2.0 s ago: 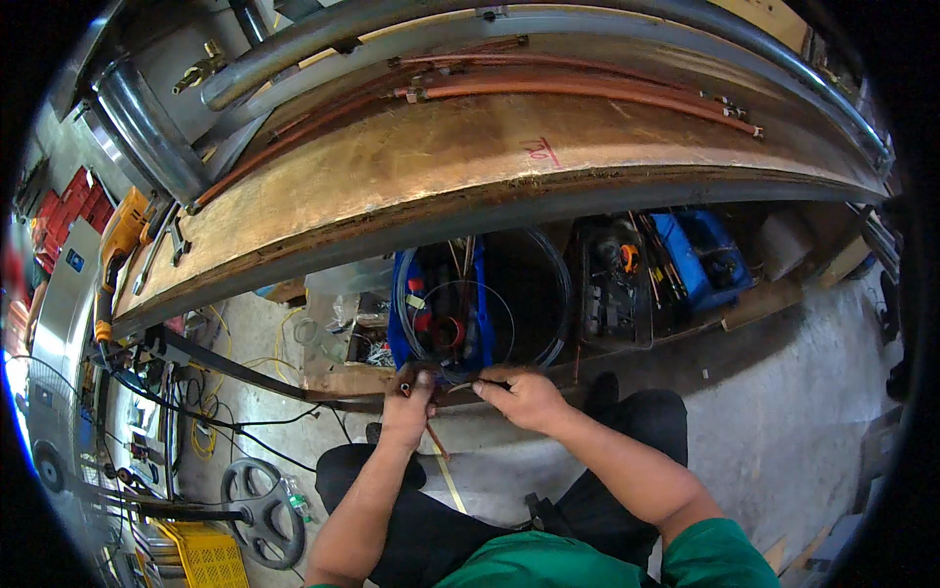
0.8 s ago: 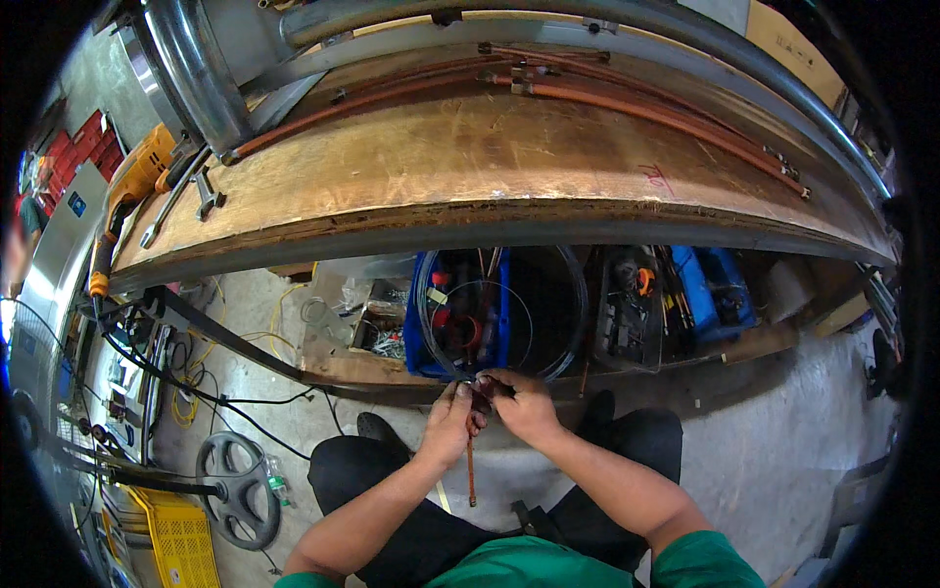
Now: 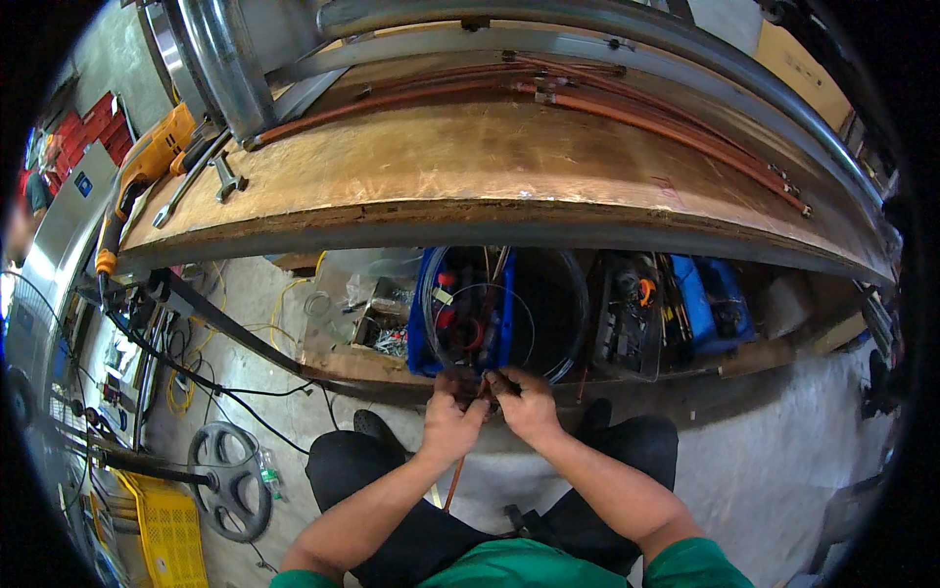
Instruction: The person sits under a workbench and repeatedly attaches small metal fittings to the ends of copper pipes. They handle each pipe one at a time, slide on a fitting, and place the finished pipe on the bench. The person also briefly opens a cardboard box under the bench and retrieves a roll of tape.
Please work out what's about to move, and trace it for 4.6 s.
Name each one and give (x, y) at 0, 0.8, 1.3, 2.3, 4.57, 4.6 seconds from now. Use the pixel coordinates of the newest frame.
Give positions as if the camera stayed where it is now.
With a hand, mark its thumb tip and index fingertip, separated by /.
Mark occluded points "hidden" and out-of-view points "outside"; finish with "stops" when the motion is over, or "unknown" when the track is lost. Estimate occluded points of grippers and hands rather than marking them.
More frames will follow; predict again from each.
copper pipe with brass nut: (463, 453) (455, 450) (447, 441) (444, 427) (458, 406) (458, 406)
left hand: (483, 397)/(476, 379) (484, 394)/(484, 383) (471, 388)/(474, 385) (476, 393)/(475, 388) (469, 394)/(466, 406) (468, 395)/(465, 408)
right hand: (492, 380)/(491, 381) (492, 381)/(490, 377) (489, 389)/(485, 379) (484, 393)/(481, 379) (495, 376)/(495, 359) (495, 377)/(494, 360)

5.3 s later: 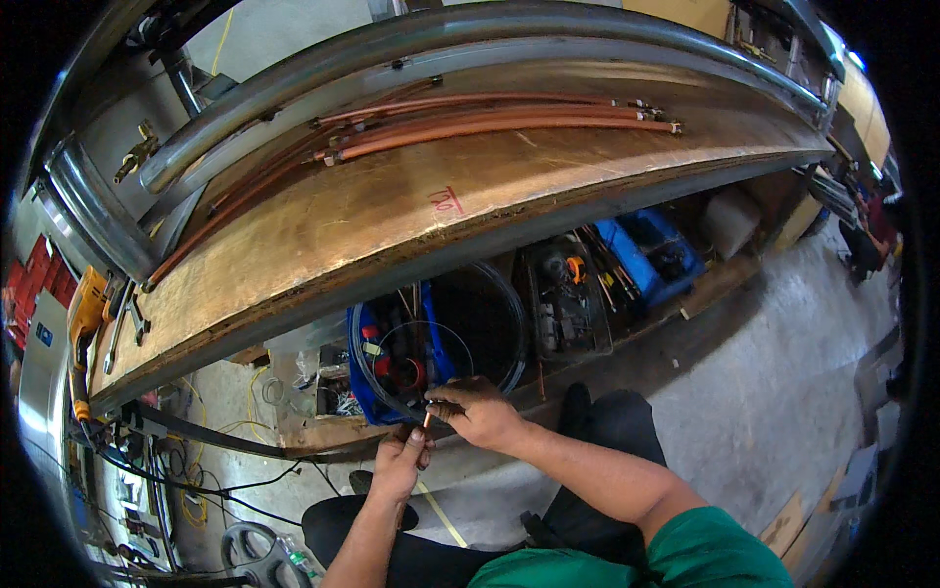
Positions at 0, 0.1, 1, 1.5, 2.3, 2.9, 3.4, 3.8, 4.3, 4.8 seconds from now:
copper pipe with brass nut: (416, 453) (416, 463) (414, 473) (416, 474) (417, 478) stops
roll of white thread seal tape: (448, 401) (446, 401) (435, 399) (437, 401) (436, 408) (435, 409) (432, 411) stops
right hand: (433, 409)/(431, 396) (432, 410)/(429, 397) (436, 418)/(427, 396) (441, 420)/(431, 401) (437, 429)/(430, 411) (435, 429)/(428, 413) stops

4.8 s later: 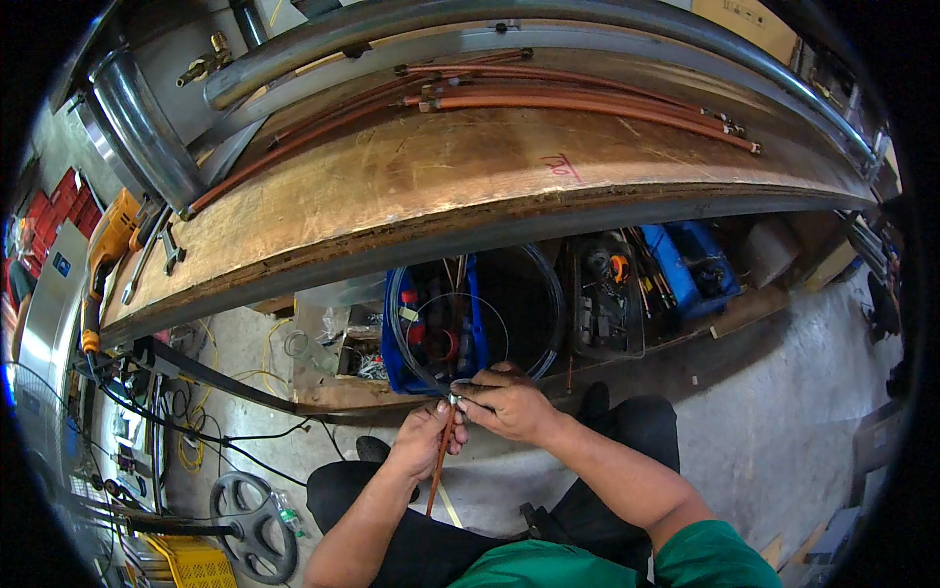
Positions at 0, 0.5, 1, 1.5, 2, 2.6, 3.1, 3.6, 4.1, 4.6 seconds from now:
copper pipe with brass nut: (441, 459) (444, 460) (444, 459) (442, 460) (438, 460) (428, 456) (428, 446) (417, 417) (393, 485) (338, 384)
roll of white thread seal tape: (464, 390) (464, 389) (463, 390) (461, 387) (456, 389) hidden hidden (497, 387) (469, 142) (460, 132)
left hand: (445, 402)/(459, 418) (446, 403)/(458, 420) (441, 400)/(458, 418) (445, 406)/(449, 413) (445, 402)/(446, 408) (445, 393)/(442, 394) (443, 394)/(441, 395) (434, 389)/(433, 377) (512, 473)/(497, 444) (177, 104)/(251, 90)
right hand: (464, 410)/(457, 393) (464, 410)/(457, 394) (463, 411)/(455, 394) (461, 411)/(453, 397) (456, 412)/(447, 398) (453, 408)/(443, 384) (455, 413)/(460, 413) (513, 417)/(490, 388) (493, 193)/(490, 116) (453, 538)/(428, 516)

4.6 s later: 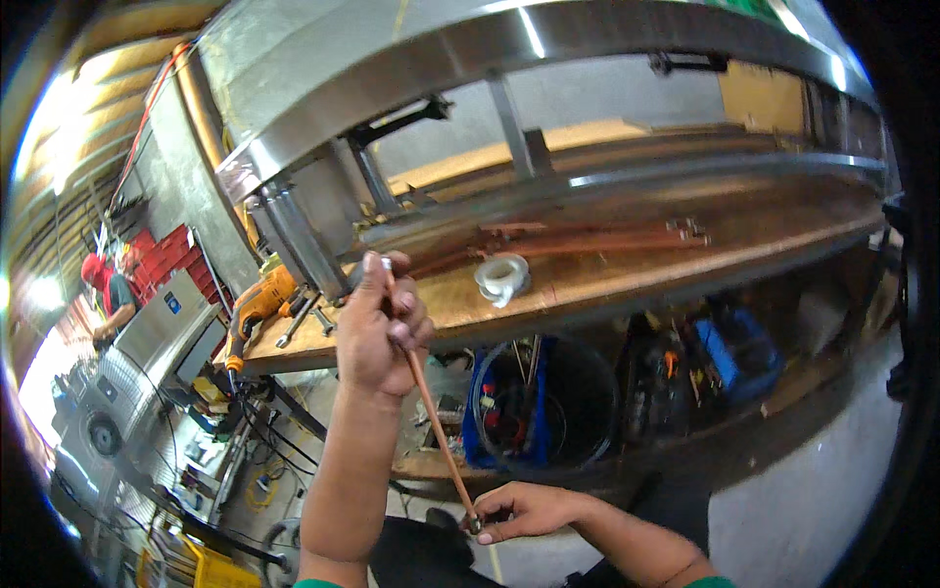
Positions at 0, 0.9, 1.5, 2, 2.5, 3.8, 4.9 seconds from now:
copper pipe with brass nut: (427, 400) (497, 441) (554, 487) (565, 517) (566, 514) (555, 246) hidden
left hand: (364, 258)/(398, 259) (471, 331)/(496, 346) (500, 493)/(498, 445) (486, 537)/(463, 517) (468, 558)/(429, 545) (435, 291)/(417, 273) (355, 312)/(337, 286)
right hand: (481, 540)/(468, 528) (509, 457)/(486, 470) (510, 478)/(500, 481) (501, 530)/(502, 533) (488, 553)/(483, 542) (610, 365)/(615, 350) (592, 341)/(602, 330)

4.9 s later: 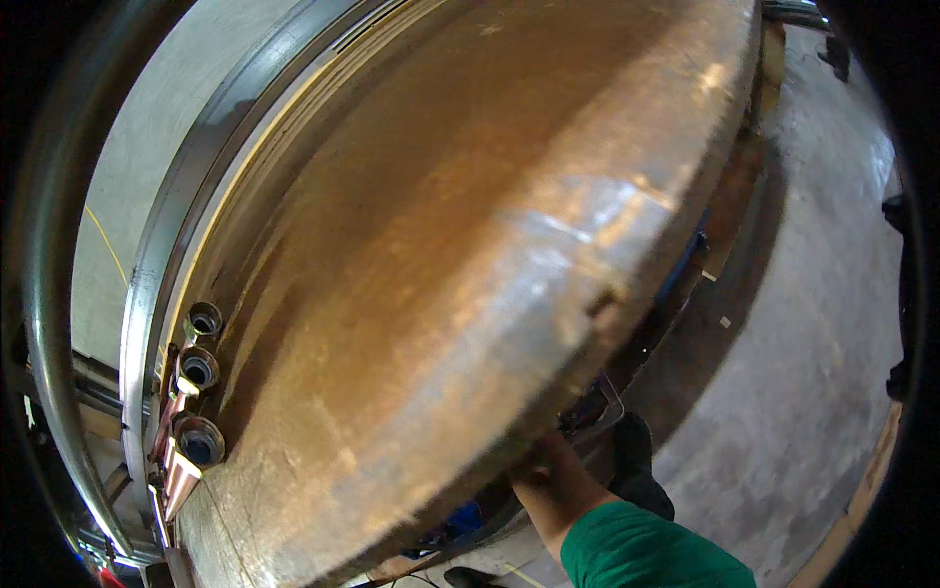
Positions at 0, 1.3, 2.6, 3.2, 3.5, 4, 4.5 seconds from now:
flat cardboard box with label: hidden (434, 486) (424, 493) (421, 503) (396, 529) (408, 529) (420, 532)
left hand: outside/(158, 564) (410, 535)/(415, 518) (350, 558)/(358, 541) (404, 563)/(397, 553) (364, 570)/(360, 556) (365, 528)/(325, 501) (442, 562)/(413, 539)
right hand: (428, 364)/(433, 336) (482, 457)/(494, 417) (483, 417)/(484, 400) (469, 424)/(484, 395) (459, 478)/(447, 418) (451, 515)/(424, 459) (444, 469)/(448, 440)

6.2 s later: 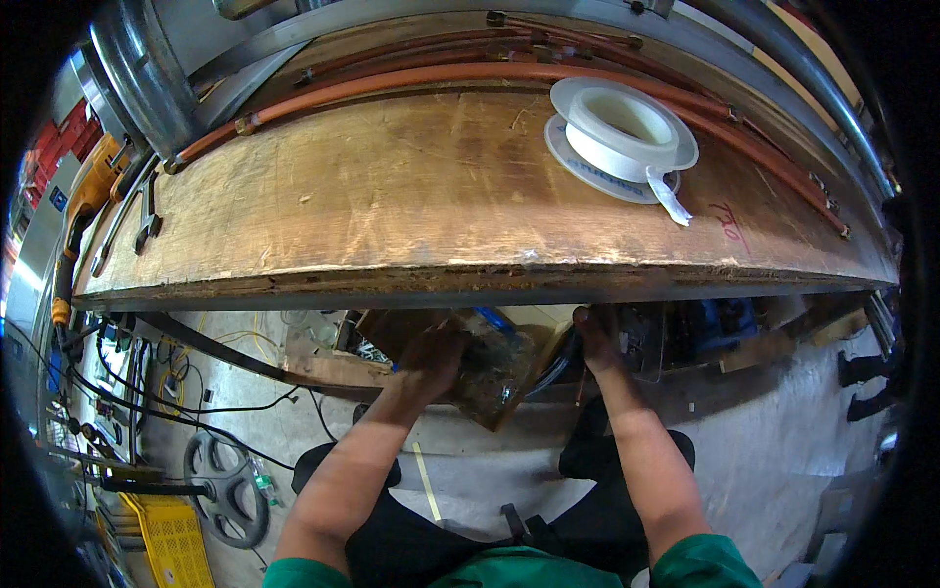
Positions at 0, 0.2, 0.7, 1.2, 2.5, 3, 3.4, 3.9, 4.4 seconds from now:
flat cardboard box with label: (473, 356) (478, 353) (472, 356) (482, 345) (459, 354) (459, 358) (490, 343) (484, 342) (483, 347)
left hand: (457, 345)/(465, 340) (459, 343)/(467, 334) (475, 327)/(489, 306) (393, 288)/(375, 272) (380, 324)/(370, 287) (388, 335)/(388, 325) (423, 317)/(415, 314) (394, 310)/(389, 298) (400, 319)/(396, 306)
right hand: (570, 310)/(580, 288) (573, 309)/(581, 298) (559, 322)/(579, 284) (547, 355)/(561, 303) (552, 359)/(544, 313) (543, 365)/(550, 354) (566, 355)/(573, 346) (553, 362)/(549, 360) (561, 353)/(528, 367)

